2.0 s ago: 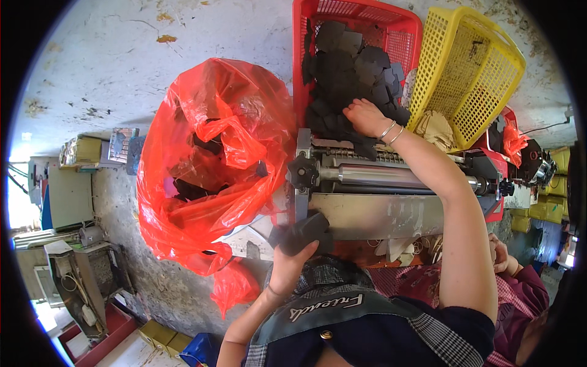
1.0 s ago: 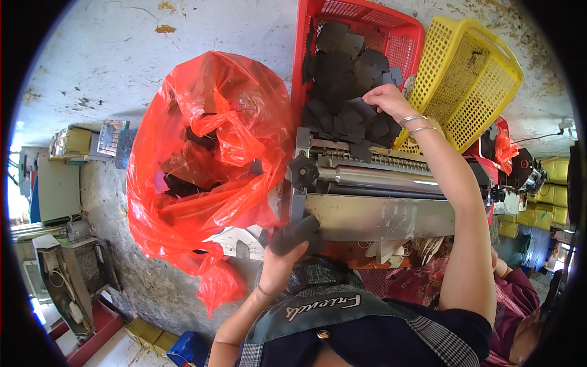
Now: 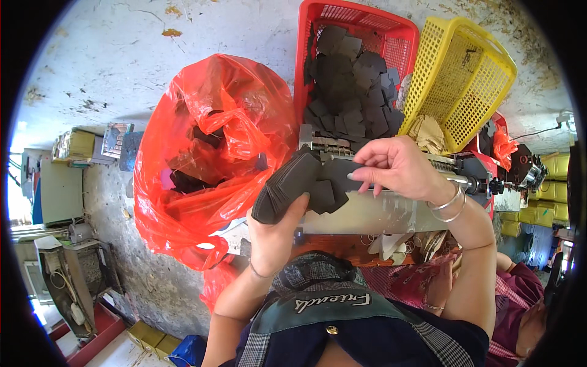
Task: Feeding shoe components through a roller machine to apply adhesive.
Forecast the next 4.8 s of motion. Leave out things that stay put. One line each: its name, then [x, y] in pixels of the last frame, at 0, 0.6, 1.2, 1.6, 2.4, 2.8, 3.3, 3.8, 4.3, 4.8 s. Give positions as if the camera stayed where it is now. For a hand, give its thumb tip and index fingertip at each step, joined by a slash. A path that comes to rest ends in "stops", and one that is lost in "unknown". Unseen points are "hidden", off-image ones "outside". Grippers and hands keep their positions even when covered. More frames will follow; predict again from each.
stack of black shoe pieces: [292, 186] [291, 189] [308, 265] [272, 238] [254, 216] [253, 213] stops
flat black shoe piece: [341, 174] [355, 168] [364, 248] [378, 89] hidden hidden hidden hidden hidden hidden
flat black shoe piece: hidden hidden hidden hidden [348, 124] [341, 121] [347, 93] hidden hidden hidden
flat black shoe piece: hidden hidden hidden hidden hidden hidden hidden hidden [386, 85] [381, 59]
left hand: [305, 198]/[299, 178] [304, 202]/[297, 172] [318, 277]/[328, 251] [282, 245]/[282, 229] [269, 219]/[262, 204] [269, 219]/[261, 203] [268, 216]/[264, 197] [263, 218]/[258, 198] stops
right hand: [357, 178]/[352, 174] [373, 152]/[370, 154] [357, 223]/[356, 223] [387, 83]/[388, 77] [352, 125]/[363, 116] [341, 124]/[356, 118] [353, 94]/[353, 85] [370, 115]/[365, 100] [387, 88]/[381, 85] [393, 64]/[392, 58]

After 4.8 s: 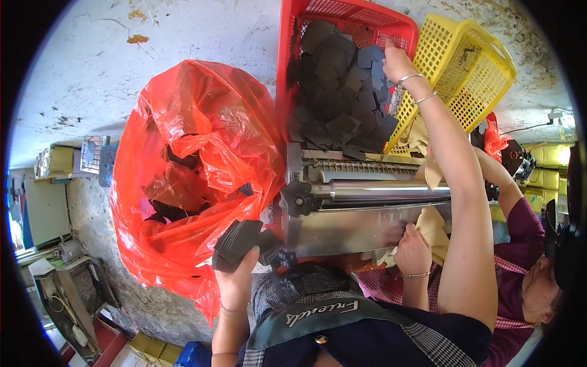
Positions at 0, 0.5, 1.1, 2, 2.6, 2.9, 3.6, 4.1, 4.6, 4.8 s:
flat black shoe piece: [371, 58] [376, 46] [376, 46] [376, 46] [376, 46] [376, 46] [376, 46] [376, 46] [376, 46] hidden
small bunch of black shoe pieces: hidden hidden hidden hidden hidden hidden [308, 132] [305, 129] [338, 103] [357, 40]
right hand: [384, 63]/[382, 57] [351, 125]/[338, 111] [367, 73]/[364, 54] [320, 131]/[330, 119] [325, 138]/[326, 128] [326, 127]/[327, 123] [347, 148]/[352, 141] [304, 147]/[315, 123] [345, 120]/[338, 102] [353, 58]/[359, 24]

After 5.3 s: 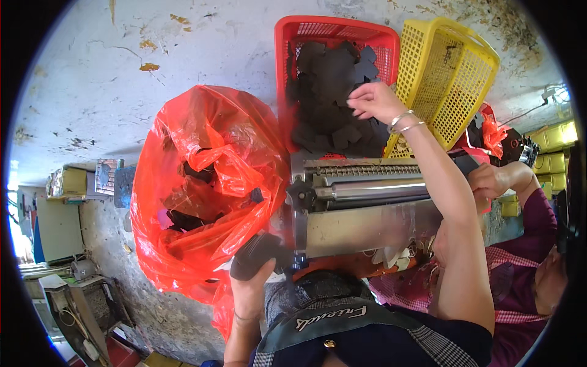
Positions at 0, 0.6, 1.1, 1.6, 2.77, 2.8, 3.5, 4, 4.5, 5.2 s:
stack of black shoe pieces: [257, 255] [297, 253] [311, 251] [316, 244] [318, 238] [318, 239] [319, 238] [320, 242] [317, 241] [308, 248]
flat black shoe piece: hidden [320, 262] [353, 209] hidden hidden hidden hidden hidden hidden hidden
flat black shoe piece: hidden hidden hidden hidden hidden hidden [328, 229] [364, 208] hidden hidden
flat black shoe piece: hidden hidden hidden hidden hidden hidden hidden [334, 236] [365, 211] hidden
flat black shoe piece: hidden hidden hidden hidden hidden hidden hidden hidden [334, 233] [346, 241]
left hand: [271, 262]/[264, 241] [307, 269]/[303, 245] [319, 263]/[316, 249] [321, 259]/[324, 244] [324, 251]/[322, 236] [324, 250]/[322, 236] [328, 251]/[326, 237] [332, 253]/[331, 243] [320, 247]/[322, 241] [327, 254]/[325, 247]
right hand: [348, 102]/[351, 97] [332, 266]/[329, 272] [355, 224]/[355, 233] [354, 243]/[348, 252] [352, 244]/[348, 243] [346, 250]/[343, 251] [348, 233]/[347, 241] [356, 226]/[355, 233] [371, 209]/[366, 222] [360, 243]/[361, 239]

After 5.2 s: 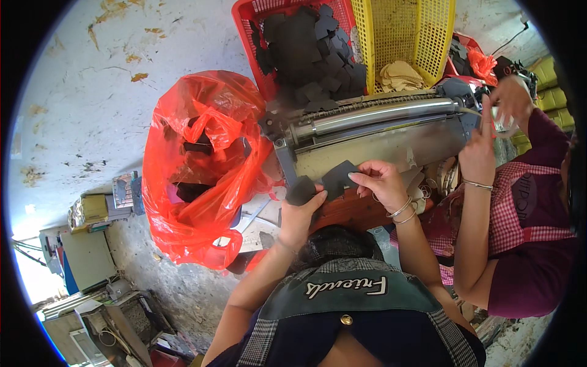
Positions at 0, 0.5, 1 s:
right hand: [353, 177]/[355, 174] [333, 191]/[331, 193] [349, 188]/[346, 195]

